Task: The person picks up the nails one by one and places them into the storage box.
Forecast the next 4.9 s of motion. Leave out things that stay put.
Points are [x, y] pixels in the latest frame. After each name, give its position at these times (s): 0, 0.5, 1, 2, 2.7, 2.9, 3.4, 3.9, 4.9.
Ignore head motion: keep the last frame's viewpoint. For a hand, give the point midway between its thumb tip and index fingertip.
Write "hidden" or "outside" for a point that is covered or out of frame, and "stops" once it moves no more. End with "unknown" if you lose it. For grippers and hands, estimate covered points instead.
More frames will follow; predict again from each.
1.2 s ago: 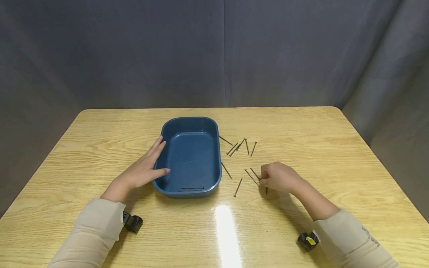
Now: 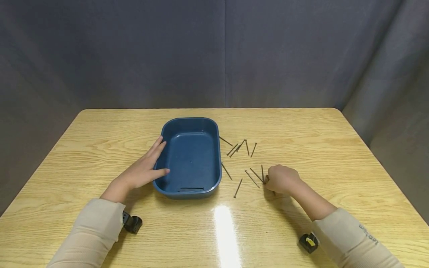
dark metal nail: [267, 183] [265, 179] [263, 176] [243, 166] [231, 162] [228, 161] [220, 162] [211, 165] [197, 168]
right hand: [268, 181] [270, 180] [266, 179] [246, 168] [234, 165] [232, 164] [224, 164] [217, 167] [204, 170]

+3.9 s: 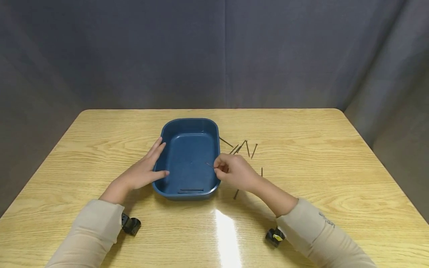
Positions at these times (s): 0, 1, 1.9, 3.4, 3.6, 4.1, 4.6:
dark metal nail: [211, 166] [196, 169] [189, 173] [183, 184] [184, 185] [186, 187] [187, 187]
right hand: [217, 168] [203, 171] [197, 174] [191, 183] stops

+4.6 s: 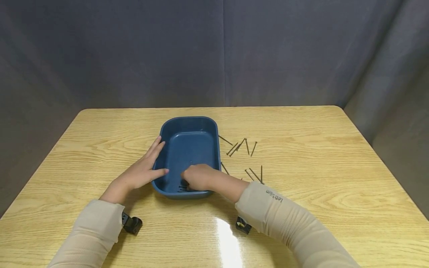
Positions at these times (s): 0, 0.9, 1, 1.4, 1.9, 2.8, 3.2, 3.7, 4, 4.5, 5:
right hand: [191, 184] [190, 182] [190, 182] [189, 178] [192, 174] [196, 173] [200, 171] [206, 170] [212, 169] [218, 169] [225, 168]

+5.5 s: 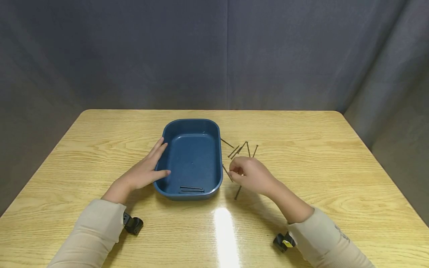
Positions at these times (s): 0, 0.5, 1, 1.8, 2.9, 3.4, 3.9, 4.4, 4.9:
right hand: [231, 171] [235, 173] [239, 173] [247, 173] [256, 174] [261, 177] stops

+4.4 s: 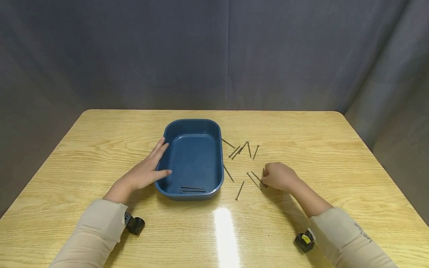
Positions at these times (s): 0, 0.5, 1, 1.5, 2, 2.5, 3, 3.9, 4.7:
dark metal nail: [264, 175] [263, 173] [261, 173] [259, 172] [256, 168] [250, 164] [243, 166] [230, 164] [213, 166]
right hand: [264, 177] [265, 177] [264, 176] [263, 174] [260, 171] [254, 169] [247, 170] [234, 167] [221, 169]

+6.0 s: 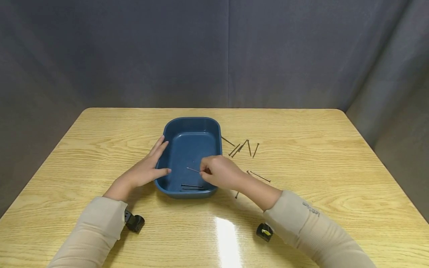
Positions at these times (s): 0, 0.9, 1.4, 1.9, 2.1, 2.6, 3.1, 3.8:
dark metal nail: [194, 170] [191, 174] [189, 175] stops

